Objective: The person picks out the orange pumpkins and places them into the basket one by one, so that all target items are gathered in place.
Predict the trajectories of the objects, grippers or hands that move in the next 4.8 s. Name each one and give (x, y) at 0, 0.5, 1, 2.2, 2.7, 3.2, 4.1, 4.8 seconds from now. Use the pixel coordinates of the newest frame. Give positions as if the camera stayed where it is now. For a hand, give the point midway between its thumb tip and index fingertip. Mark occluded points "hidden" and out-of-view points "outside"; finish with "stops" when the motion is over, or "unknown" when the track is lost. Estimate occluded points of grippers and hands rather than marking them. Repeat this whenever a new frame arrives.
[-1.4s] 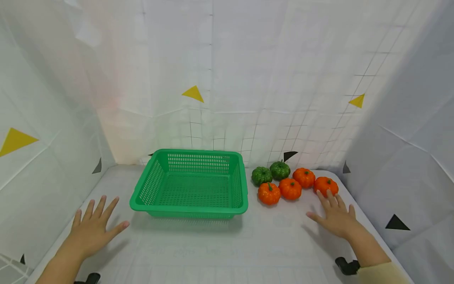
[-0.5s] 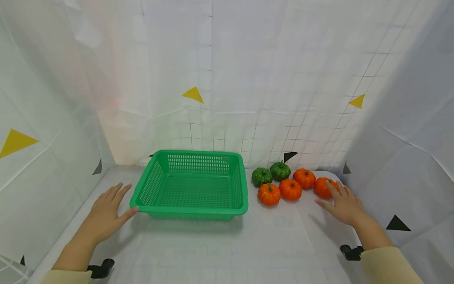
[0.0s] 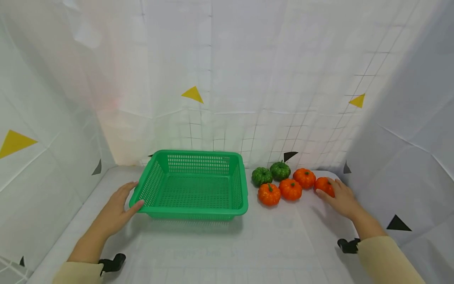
orange pumpkin: (326, 187) (326, 187) (326, 188) (329, 189) (330, 189) (326, 189) (310, 186) (283, 182)
right hand: (328, 185) (332, 183) (332, 183) (337, 185) (337, 186) (333, 187) (316, 183) (289, 180)

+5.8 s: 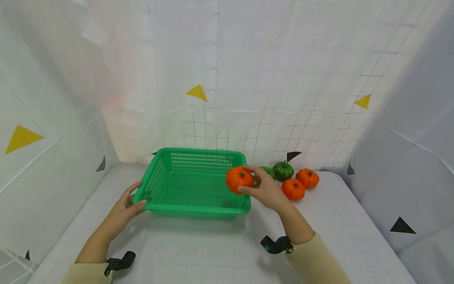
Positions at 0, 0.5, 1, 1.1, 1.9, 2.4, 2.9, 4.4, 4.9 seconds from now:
orange pumpkin: (239, 180) (218, 178) (199, 179) (195, 180) (180, 184) (179, 190) stops
right hand: (246, 178) (223, 176) (203, 176) (200, 177) (183, 182) (182, 188) (184, 189) (189, 185) (203, 185)

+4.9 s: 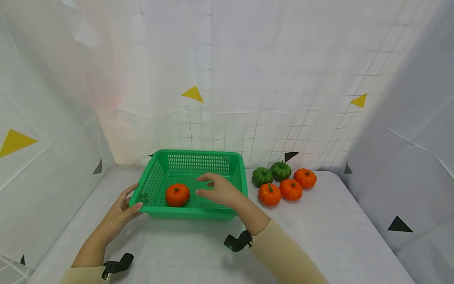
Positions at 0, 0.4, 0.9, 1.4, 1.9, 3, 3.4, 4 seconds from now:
right hand: (200, 187) (214, 188) (236, 188) (255, 190) (270, 192) (275, 191) (274, 193) (271, 194)

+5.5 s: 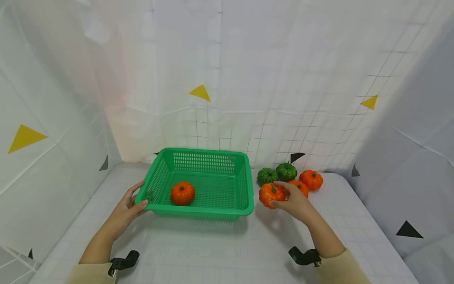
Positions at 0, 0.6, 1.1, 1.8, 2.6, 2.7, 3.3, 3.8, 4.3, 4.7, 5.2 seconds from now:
orange pumpkin with long stem: (272, 196) (264, 182) (243, 172) (221, 168) (209, 171) (209, 172) (207, 178) (202, 180) stops
right hand: (275, 193) (268, 179) (247, 168) (223, 164) (211, 167) (211, 169) (209, 175) (206, 176) (207, 175) (208, 172) (219, 167)

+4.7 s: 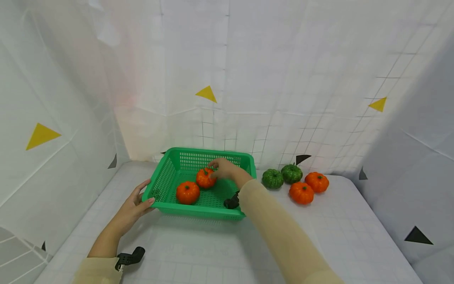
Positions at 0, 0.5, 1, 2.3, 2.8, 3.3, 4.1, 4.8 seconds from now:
right hand: (213, 172) (224, 167) (241, 173) (284, 192) (302, 194) (312, 193) stops

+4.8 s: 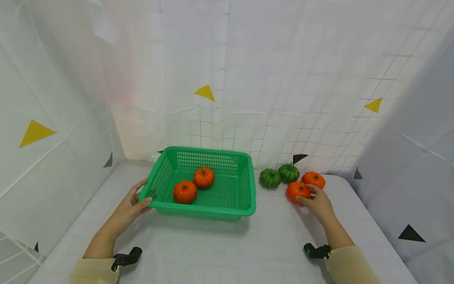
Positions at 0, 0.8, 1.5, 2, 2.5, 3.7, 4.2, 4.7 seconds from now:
orange pumpkin: (298, 193) (296, 194) (282, 191) (263, 185) (242, 184) (215, 192) (213, 195) (212, 195)
right hand: (306, 191) (303, 192) (290, 189) (270, 184) (249, 181) (219, 189) (218, 192) (218, 193)

